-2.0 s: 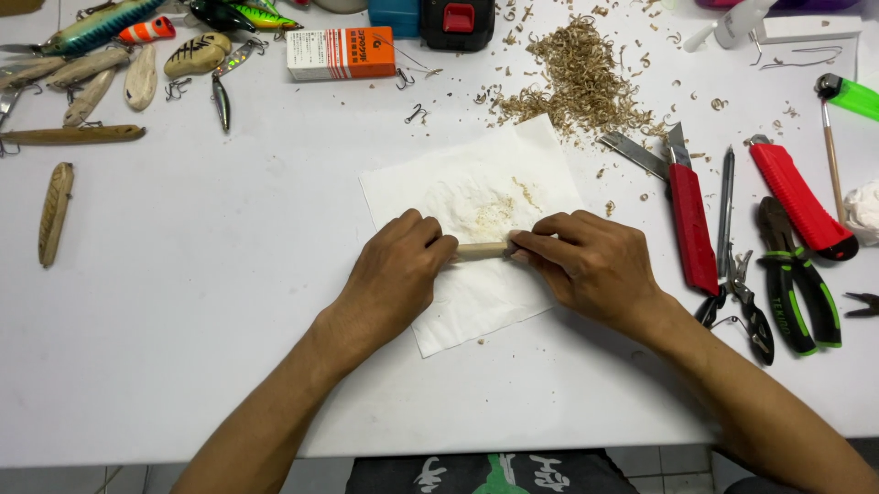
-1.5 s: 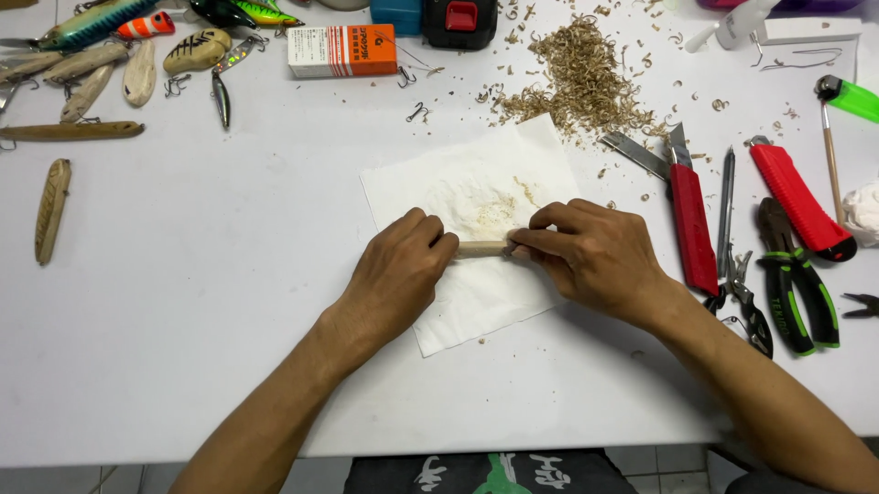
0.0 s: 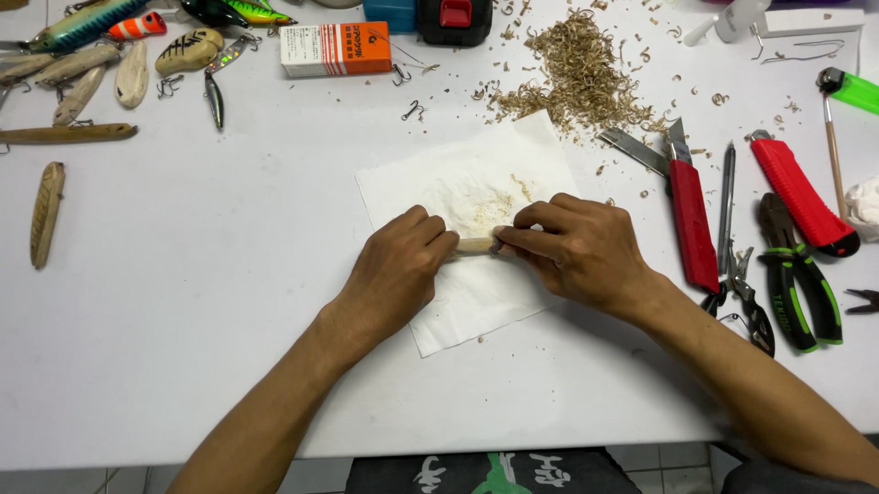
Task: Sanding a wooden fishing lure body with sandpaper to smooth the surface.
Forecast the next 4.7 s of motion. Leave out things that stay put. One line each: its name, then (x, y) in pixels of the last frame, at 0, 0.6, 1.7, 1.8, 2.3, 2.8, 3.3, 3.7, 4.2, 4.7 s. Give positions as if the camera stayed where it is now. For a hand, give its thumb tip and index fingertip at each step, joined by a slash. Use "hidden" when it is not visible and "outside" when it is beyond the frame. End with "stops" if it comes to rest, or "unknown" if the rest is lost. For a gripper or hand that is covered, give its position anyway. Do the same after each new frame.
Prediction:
small dark folded sandpaper: (496, 243) (487, 243) (491, 244) (508, 243) (515, 240) (518, 238) (517, 239) (504, 243) stops
left hand: (437, 245)/(447, 246) (442, 248)/(448, 250) (444, 248)/(454, 254) (444, 248)/(454, 255) (446, 249)/(457, 257) (450, 249)/(456, 255) (452, 250)/(458, 258) (457, 250)/(462, 259) stops
right hand: (507, 240)/(500, 236) (496, 240)/(488, 237) (507, 243)/(499, 237) (519, 242)/(512, 236) (534, 240)/(527, 232) (533, 239)/(529, 231) (531, 236)/(527, 230) (518, 238)/(517, 230) (525, 240)/(521, 232) (517, 235)/(516, 232)

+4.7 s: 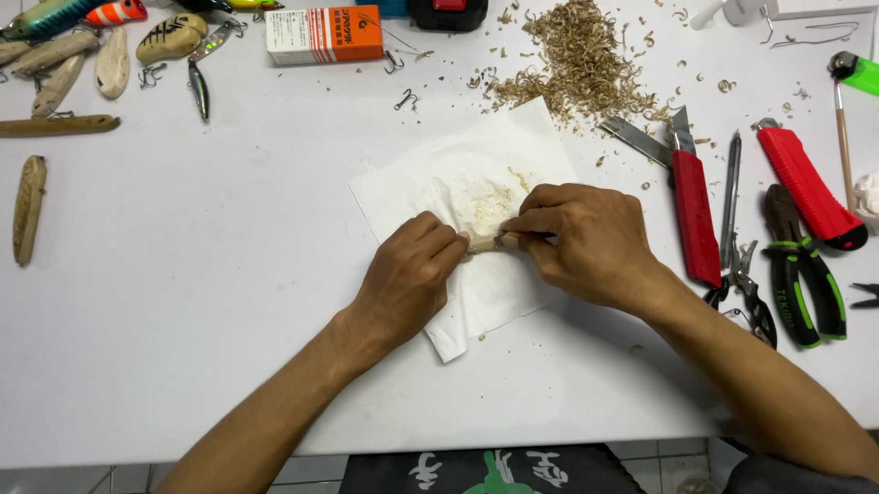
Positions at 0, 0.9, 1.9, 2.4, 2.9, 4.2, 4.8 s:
small dark folded sandpaper: (500, 239) (478, 241) (493, 237) (519, 231) (539, 211) (549, 215) (547, 217)
left hand: (452, 246)/(461, 254) (456, 246)/(461, 254) (455, 245)/(464, 254) (455, 249)/(462, 255) (446, 238)/(452, 240) (449, 239)/(457, 229) (439, 237)/(450, 233)
right hand: (512, 232)/(511, 228) (494, 240)/(490, 234) (506, 234)/(508, 227) (531, 231)/(532, 221) (548, 209)/(547, 198) (557, 214)/(556, 203) (553, 217)/(555, 204)

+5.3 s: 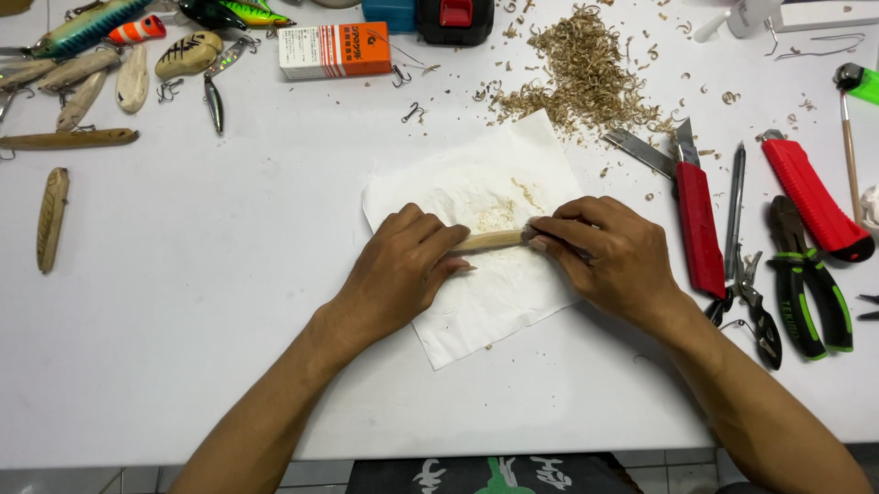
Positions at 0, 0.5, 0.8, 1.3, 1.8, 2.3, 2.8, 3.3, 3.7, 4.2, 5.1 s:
small dark folded sandpaper: (529, 235) (560, 213) (548, 228) (526, 238) (548, 230) (537, 235) (528, 237) (530, 233) (533, 221) (524, 224) (505, 233)
left hand: (460, 257)/(464, 239) (452, 238)/(463, 236) (451, 241)/(460, 241) (449, 239)/(459, 235) (453, 243)/(458, 234) (455, 249)/(462, 239) (460, 253)/(465, 246) (461, 254)/(466, 244) (479, 268)/(477, 257) (476, 266)/(479, 255) (480, 264)/(482, 262)
right hand: (536, 234)/(537, 223) (567, 213)/(568, 198) (557, 226)/(554, 212) (536, 243)/(532, 231) (558, 232)/(555, 219) (550, 238)/(541, 226) (538, 239)/(534, 230) (545, 241)/(536, 224) (547, 227)/(540, 211) (540, 239)/(533, 217) (526, 244)/(511, 237)

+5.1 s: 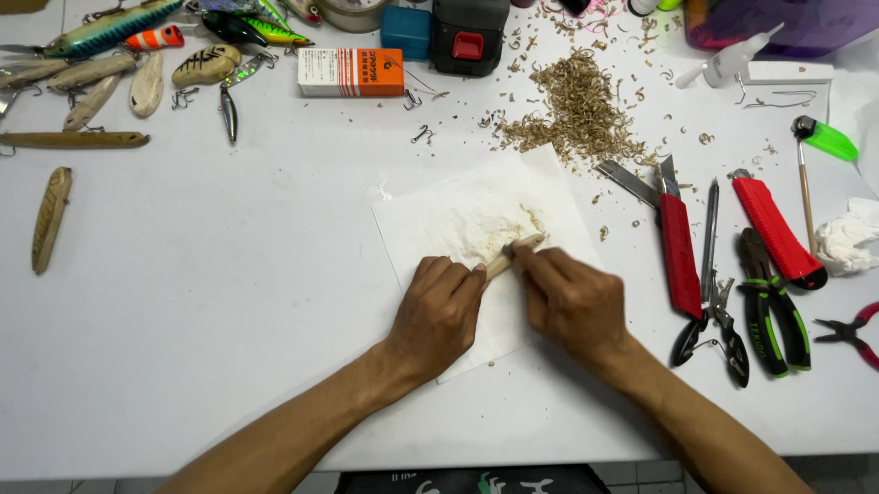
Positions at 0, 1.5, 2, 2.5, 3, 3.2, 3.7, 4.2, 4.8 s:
small dark folded sandpaper: (508, 251) (524, 243) (520, 248) (495, 266) (498, 265) (527, 247) (526, 245) (509, 257) (503, 259)
right hand: (527, 262)/(514, 255) (544, 254)/(531, 245) (537, 261)/(525, 252) (517, 285)/(502, 270) (525, 282)/(507, 270) (547, 260)/(532, 248) (543, 262)/(531, 249) (529, 276)/(515, 264) (530, 271)/(513, 264)

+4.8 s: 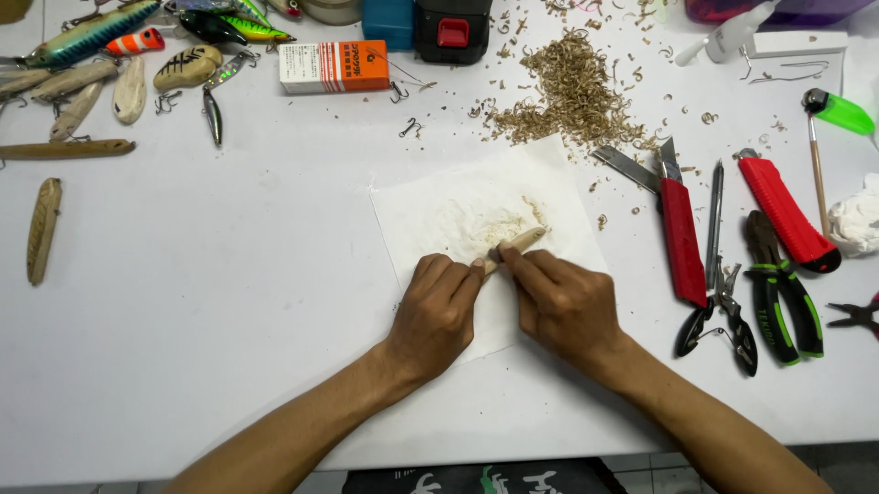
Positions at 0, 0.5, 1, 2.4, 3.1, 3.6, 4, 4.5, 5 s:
small dark folded sandpaper: (494, 254) (506, 247) (514, 243) (495, 259) (491, 263) (509, 249) (502, 254) (520, 243) (537, 232)
right hand: (522, 266)/(505, 259) (530, 264)/(515, 252) (530, 253)/(519, 246) (521, 275)/(508, 260) (515, 284)/(501, 265) (531, 270)/(517, 248) (525, 275)/(512, 256) (540, 257)/(526, 245) (551, 241)/(542, 231)

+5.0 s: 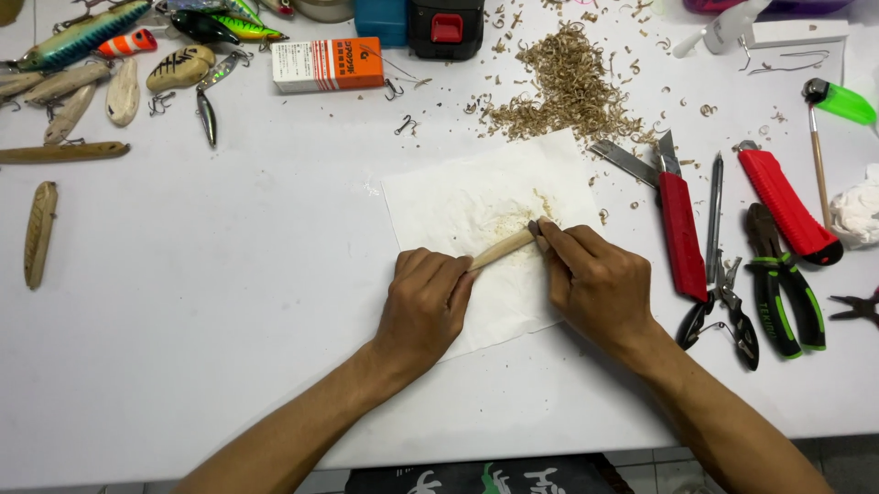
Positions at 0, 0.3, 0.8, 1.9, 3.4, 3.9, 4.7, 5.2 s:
small dark folded sandpaper: (534, 228) (533, 228) (537, 226) (533, 227) (533, 225) (514, 236) (521, 236) (522, 237)
right hand: (548, 237)/(539, 227) (545, 235)/(537, 225) (551, 229)/(545, 221) (545, 233)/(538, 225) (546, 232)/(540, 220) (532, 247)/(519, 235) (539, 248)/(524, 234) (540, 248)/(526, 237)

